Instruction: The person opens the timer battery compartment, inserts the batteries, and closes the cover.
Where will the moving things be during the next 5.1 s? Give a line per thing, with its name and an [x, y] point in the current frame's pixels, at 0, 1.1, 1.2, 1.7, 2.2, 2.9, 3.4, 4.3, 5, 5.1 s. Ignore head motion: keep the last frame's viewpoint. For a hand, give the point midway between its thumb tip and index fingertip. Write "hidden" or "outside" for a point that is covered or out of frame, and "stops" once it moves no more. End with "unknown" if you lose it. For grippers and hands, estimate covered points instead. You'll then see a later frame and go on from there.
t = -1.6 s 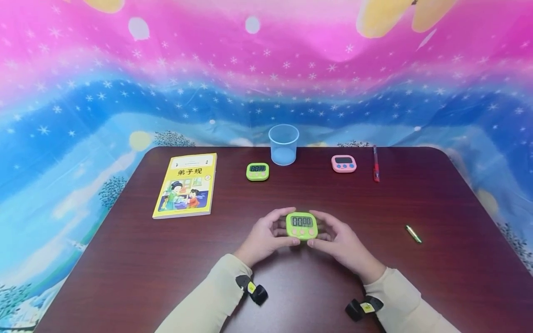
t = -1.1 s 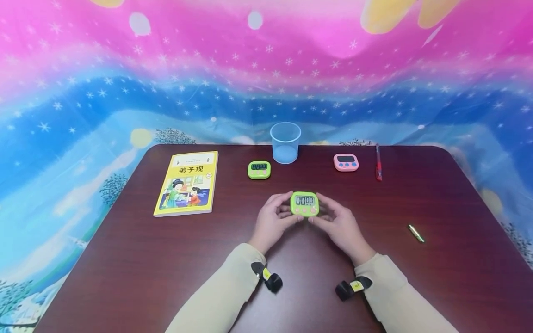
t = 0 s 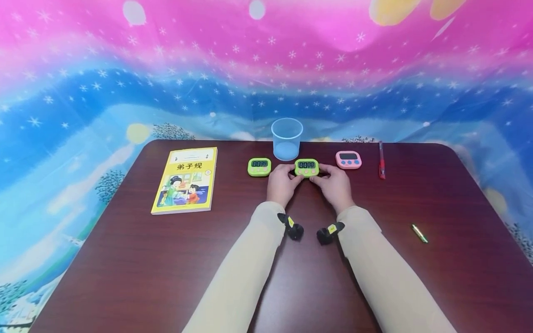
pink digital timer: [348, 159] [348, 159] [348, 159] [348, 159] [348, 159] [348, 159] [348, 159] [350, 162] [339, 191] [336, 196]
left hand: [302, 170] [286, 172] [285, 173] [283, 176] [281, 175] [305, 174] [341, 171] [346, 168] [337, 192] [333, 196]
right hand: [318, 171] [322, 175] [322, 175] [343, 193] [425, 218] [399, 200] [372, 170] [361, 166] [353, 193] [349, 197]

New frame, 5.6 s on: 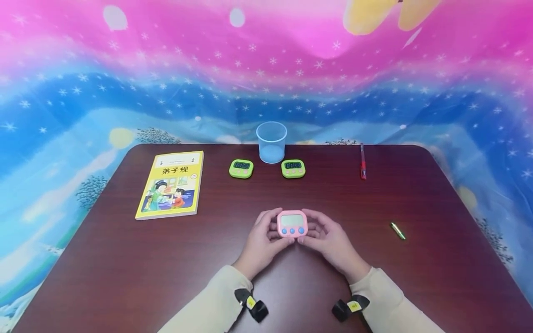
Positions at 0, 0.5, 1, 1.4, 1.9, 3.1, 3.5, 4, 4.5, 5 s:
left hand: [291, 224] [287, 229] [292, 236] [290, 230] [289, 231] [291, 227] [289, 221] [287, 221] [286, 223] [293, 230]
right hand: [303, 225] [298, 230] [296, 231] [299, 229] [300, 233] [296, 228] [296, 228] [295, 227] [292, 221] [300, 218]

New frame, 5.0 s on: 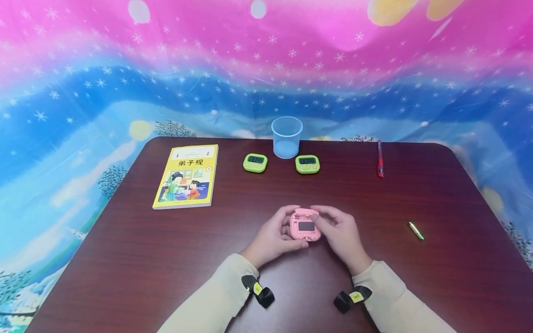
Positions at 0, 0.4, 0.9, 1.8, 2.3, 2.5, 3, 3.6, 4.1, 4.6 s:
pink battery cover: [306, 212] [311, 214] [325, 206] [333, 212] stops
green and gold battery: [416, 230] [416, 230] [416, 230] [416, 230] [416, 230] [416, 230] [416, 230] [415, 228] [421, 221] [400, 219]
right hand: [314, 214] [318, 214] [333, 207] [342, 213] [359, 217] [373, 219] [404, 220] [416, 227] [424, 219] [404, 222]

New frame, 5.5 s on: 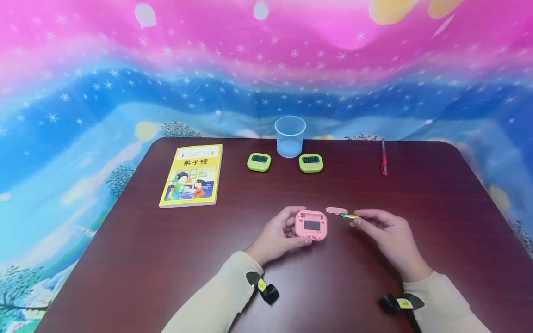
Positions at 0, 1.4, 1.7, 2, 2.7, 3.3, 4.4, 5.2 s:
pink battery cover: [336, 210] hidden hidden hidden [334, 209] [336, 210] [319, 212] [311, 217]
green and gold battery: [351, 216] [309, 216] [310, 219] [311, 220] [309, 217] [309, 216] [310, 217] hidden
right hand: [357, 218] [321, 215] [323, 222] [325, 223] [342, 207] [346, 212] [330, 214] [322, 214]

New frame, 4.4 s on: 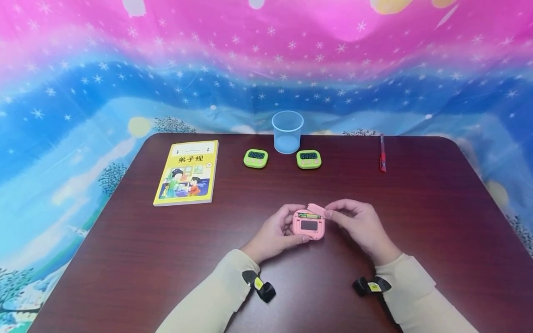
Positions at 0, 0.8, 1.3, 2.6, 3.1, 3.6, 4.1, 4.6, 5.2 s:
pink digital timer: [308, 225] [309, 226] [309, 224] [306, 217] [306, 215] [301, 214] [303, 220] [306, 219] [308, 214]
pink battery cover: [317, 210] [309, 215] [307, 212] [306, 207] [306, 205] [303, 203] [306, 208] [310, 208] hidden
left hand: [311, 225] [311, 225] [310, 222] [306, 207] [306, 207] [300, 205] [304, 212] stops
right hand: [328, 212] [320, 212] [317, 211] [315, 214] [314, 213] [305, 217] [302, 221] [304, 220] [308, 215]

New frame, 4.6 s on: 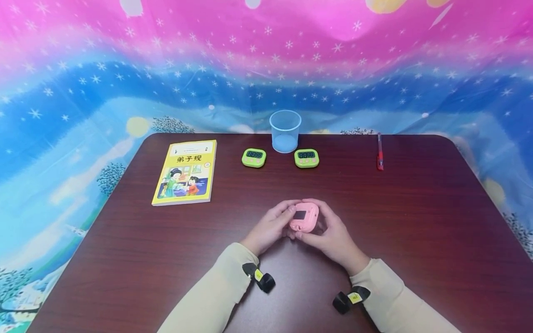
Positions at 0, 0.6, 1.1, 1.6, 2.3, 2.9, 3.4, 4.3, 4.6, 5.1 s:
pink digital timer: [304, 217] [305, 213] [301, 212] [296, 231] [299, 216] [302, 206] [302, 205] [318, 192] [327, 185] [338, 174]
left hand: [303, 206] [301, 208] [294, 205] [300, 214] [297, 207] [298, 208] [297, 205] [314, 195] [323, 188] [334, 178]
right hand: [302, 219] [306, 213] [307, 213] [309, 215] [314, 211] [317, 206] [313, 208] [330, 196] [340, 189] [351, 177]

